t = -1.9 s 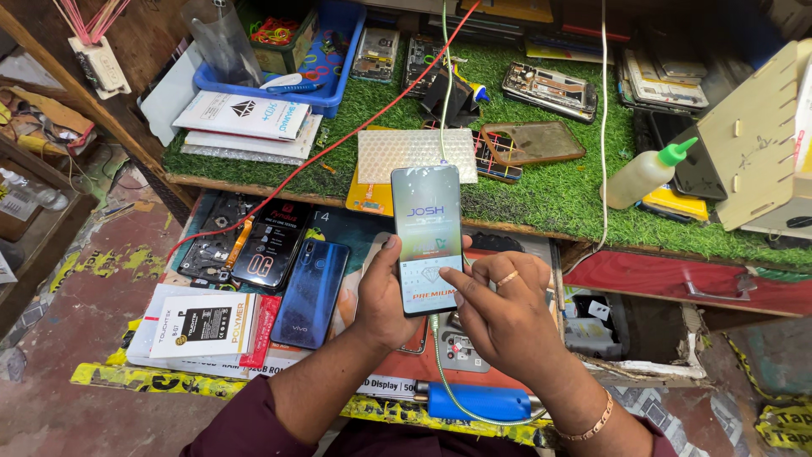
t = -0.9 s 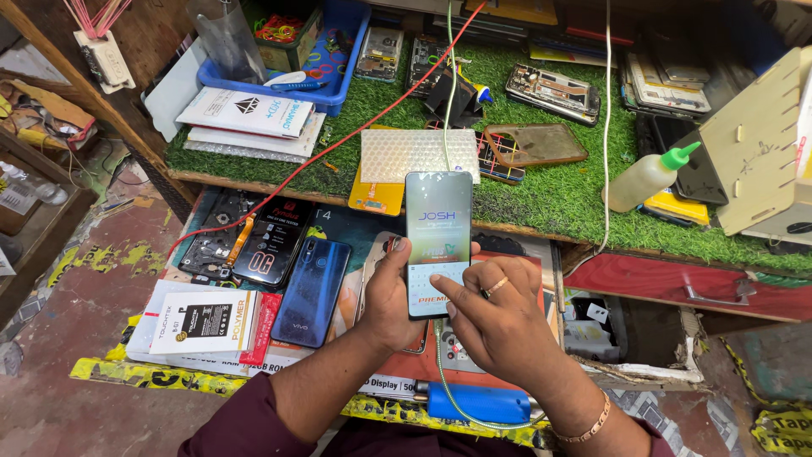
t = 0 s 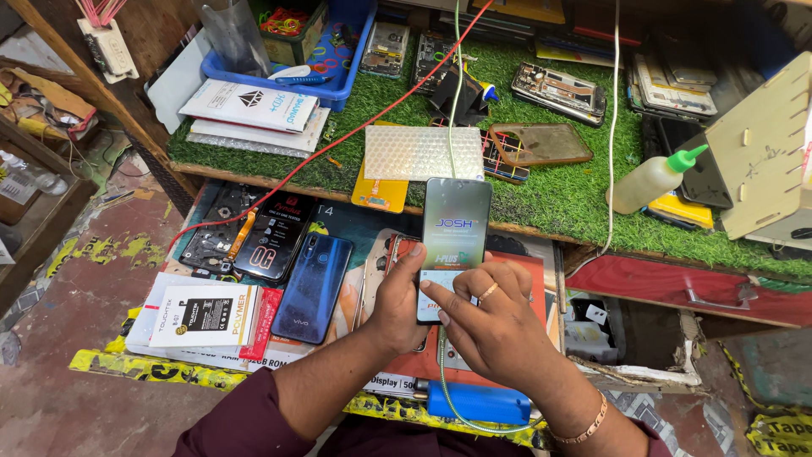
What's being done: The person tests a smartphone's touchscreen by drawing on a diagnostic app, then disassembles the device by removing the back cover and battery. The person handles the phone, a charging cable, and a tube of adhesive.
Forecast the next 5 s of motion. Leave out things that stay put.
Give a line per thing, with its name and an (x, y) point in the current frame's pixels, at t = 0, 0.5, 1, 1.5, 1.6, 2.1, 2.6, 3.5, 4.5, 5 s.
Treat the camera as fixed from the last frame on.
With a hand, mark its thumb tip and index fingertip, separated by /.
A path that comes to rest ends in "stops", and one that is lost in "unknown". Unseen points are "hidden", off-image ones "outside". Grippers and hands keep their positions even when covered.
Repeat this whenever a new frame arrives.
smartphone body with exposed internals: (453, 248) (445, 244) (433, 235) (428, 232) (427, 231) (428, 232) (429, 234) (447, 242) (467, 259) (465, 263)
display panel with green backing: (453, 248) (445, 244) (433, 235) (428, 232) (427, 231) (428, 232) (429, 234) (447, 242) (467, 259) (465, 263)
pale green charging cable: (452, 404) (451, 401) (453, 398) (454, 397) (454, 395) (455, 396) (461, 394) (470, 391) (463, 391) (458, 389)
left hand: (418, 244)/(468, 248) (408, 238)/(465, 238) (394, 230)/(449, 220) (389, 224)/(451, 221) (389, 223)/(455, 223) (389, 227)/(446, 217) (393, 228)/(449, 220) (409, 232)/(468, 233) (432, 248)/(482, 260) (426, 246)/(466, 250)
right hand: (449, 322)/(426, 286) (457, 312)/(436, 284) (471, 292)/(457, 269) (440, 332)/(415, 311) (439, 333)/(414, 310) (466, 312)/(449, 290) (469, 303)/(454, 283) (450, 312)/(475, 227) (470, 271)/(475, 252) (503, 254)/(474, 261)

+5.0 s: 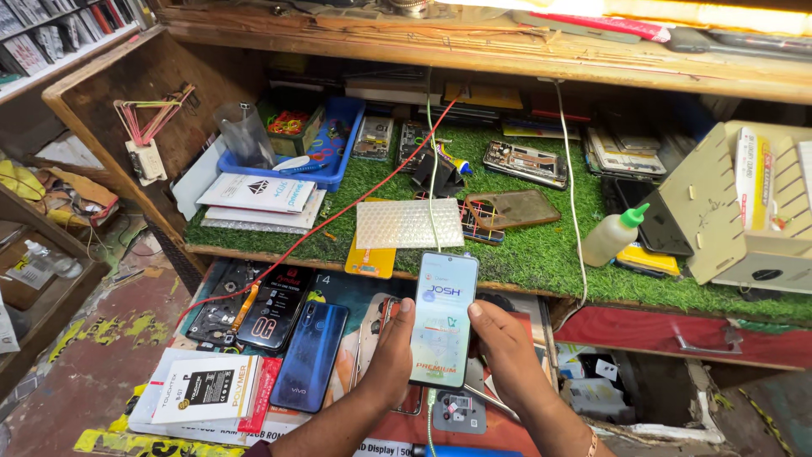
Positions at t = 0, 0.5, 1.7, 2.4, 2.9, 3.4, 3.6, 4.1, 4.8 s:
smartphone body with exposed internals: (443, 319) (438, 322) (378, 287) (375, 290) (423, 326) (444, 348) (445, 349) (447, 346) (445, 337)
silver phone battery: hidden hidden hidden hidden (423, 337) (443, 361) (443, 361) (447, 357) (448, 352)
pale green charging cable: (430, 432) (429, 444) (475, 436) (455, 310) (622, 333) stops
left hand: (406, 305)/(444, 307) (450, 338)/(438, 280) (401, 295)/(364, 265) (391, 294)/(364, 270) (406, 327)/(449, 292) (432, 347)/(475, 349) (437, 350)/(476, 342) (435, 347)/(480, 337) (446, 348)/(463, 312)
right hand: (475, 307)/(452, 316) (468, 316)/(446, 311) (425, 339)/(417, 351) (434, 342)/(432, 347) (509, 313)/(511, 295) (472, 325)/(475, 317) (472, 324)/(476, 316) (481, 316)/(486, 314) (462, 343)/(466, 342)

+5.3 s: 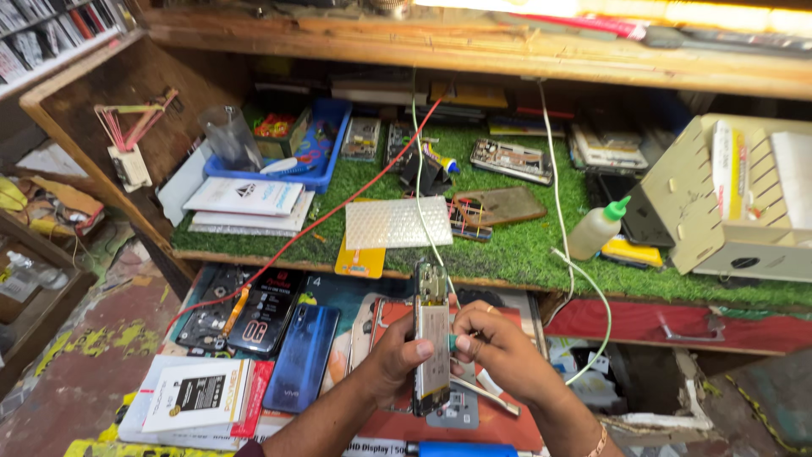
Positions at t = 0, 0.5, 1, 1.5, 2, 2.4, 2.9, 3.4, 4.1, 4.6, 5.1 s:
smartphone body with exposed internals: (431, 338) (433, 337) (423, 339) (424, 335) (422, 332) (419, 321) (423, 338) (425, 341) (418, 339) (437, 352) (441, 360)
silver phone battery: (433, 348) (439, 352) (425, 357) (428, 352) (424, 350) (420, 336) (426, 353) (433, 363) (502, 269) (494, 280) (494, 280)
left hand: (427, 343)/(453, 305) (424, 331)/(446, 317) (398, 304)/(453, 313) (395, 302)/(443, 308) (400, 301)/(447, 300) (386, 290)/(448, 283) (392, 321)/(451, 327) (396, 328)/(452, 317) (380, 313)/(441, 302) (403, 320)/(460, 343) (414, 333)/(463, 353)
right hand: (457, 342)/(459, 347) (445, 344)/(459, 344) (445, 347)/(447, 352) (451, 334)/(448, 346) (457, 321)/(452, 328) (461, 304)/(488, 263) (432, 347)/(454, 312) (453, 346)/(458, 361) (518, 284)/(522, 265) (450, 331)/(458, 320) (449, 334)/(451, 324)

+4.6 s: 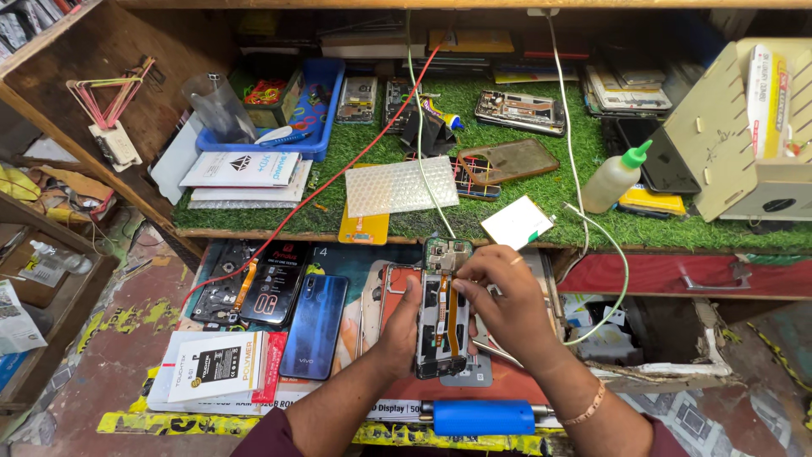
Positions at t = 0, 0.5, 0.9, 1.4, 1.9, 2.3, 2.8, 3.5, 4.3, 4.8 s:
smartphone body with exposed internals: (444, 307) (449, 315) (447, 316) (435, 296) (412, 271) (428, 267) (455, 241) (484, 182) (437, 204) (437, 204)
display panel with green backing: hidden hidden hidden hidden hidden (415, 275) (409, 270) (419, 290) (440, 319) (446, 328)
left hand: (408, 276)/(469, 298) (420, 289)/(473, 308) (420, 288)/(470, 308) (405, 274)/(454, 270) (395, 274)/(410, 235) (400, 270)/(424, 248) (388, 265)/(420, 243) (376, 266)/(445, 259) (408, 286)/(467, 287) (428, 308)/(458, 259)
right hand: (457, 285)/(466, 273) (456, 288)/(458, 278) (461, 293)/(470, 283) (487, 271)/(488, 256) (438, 333)/(439, 307) (452, 326)/(452, 275) (461, 305)/(472, 247) (499, 233)/(496, 205) (451, 277)/(463, 246) (461, 280)/(466, 256)

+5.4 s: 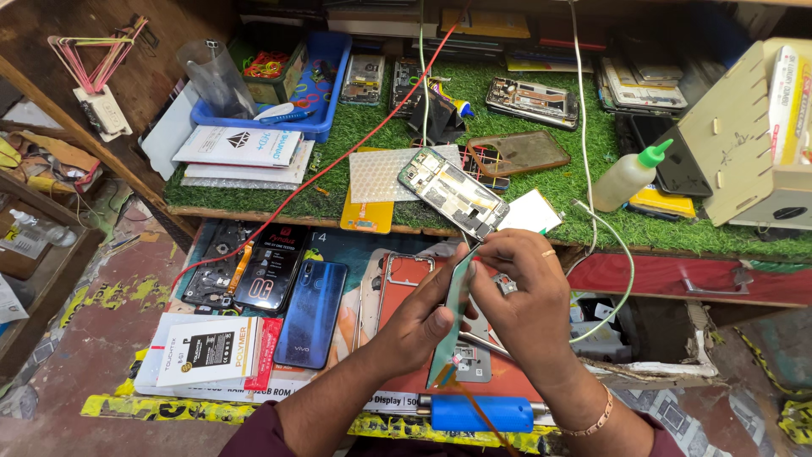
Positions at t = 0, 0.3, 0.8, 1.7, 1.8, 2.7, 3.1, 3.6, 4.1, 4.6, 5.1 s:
display panel with green backing: (453, 315) (445, 315) (444, 329) (450, 365) (450, 379) (474, 393) (484, 399) (459, 399) (452, 436) stops
left hand: (446, 316)/(465, 251) (418, 286)/(455, 240) (428, 278)/(484, 285) (446, 280)/(463, 275) (453, 291)/(470, 288) (469, 321)/(479, 305) (476, 332)/(486, 306) (457, 332)/(457, 310) (447, 407)/(448, 397) (443, 432)/(447, 417) (438, 432)/(442, 423)
right hand: (475, 267)/(485, 253) (489, 262)/(493, 257) (499, 281)/(495, 234) (484, 367)/(485, 326) (500, 339)/(508, 315) (478, 314)/(514, 272) (484, 322)/(522, 281) (539, 306)/(549, 277) (471, 404)/(466, 398) (473, 421)/(469, 413) (466, 430)/(466, 420)

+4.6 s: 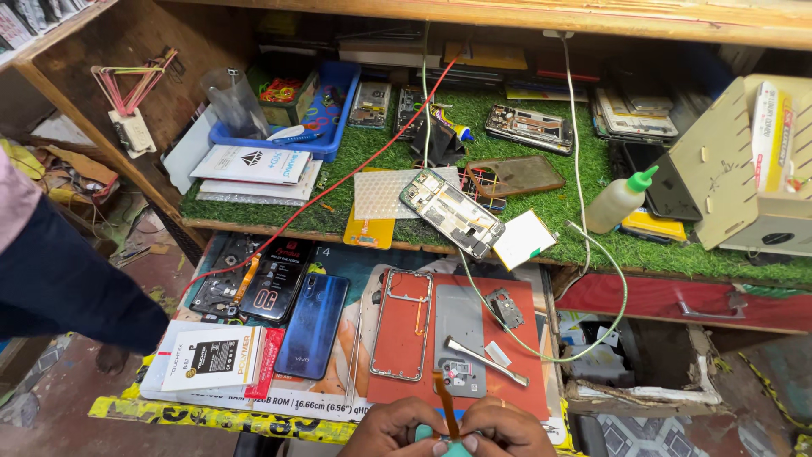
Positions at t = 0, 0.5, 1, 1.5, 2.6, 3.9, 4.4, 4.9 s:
smartphone body with exposed internals: (452, 213) (452, 213) (452, 213) (452, 213) (452, 213) (449, 211) (493, 210) (501, 236)
display panel with green backing: (444, 447) (446, 452) (460, 422) (449, 389) (444, 390) (430, 297) (371, 197) (378, 200)
left hand: (438, 445)/(443, 431) (434, 446)/(439, 437) (457, 374)/(460, 305) (448, 339)/(447, 257) (442, 340)/(445, 266) (377, 265)/(388, 241) (362, 222)/(342, 200) (372, 232)/(348, 202)
right hand: (469, 437)/(465, 429) (462, 446)/(463, 436) (482, 378)/(472, 335) (472, 347)/(453, 316) (475, 368)/(454, 334) (457, 259)/(475, 212) (513, 251)/(518, 229) (554, 269)/(512, 256)

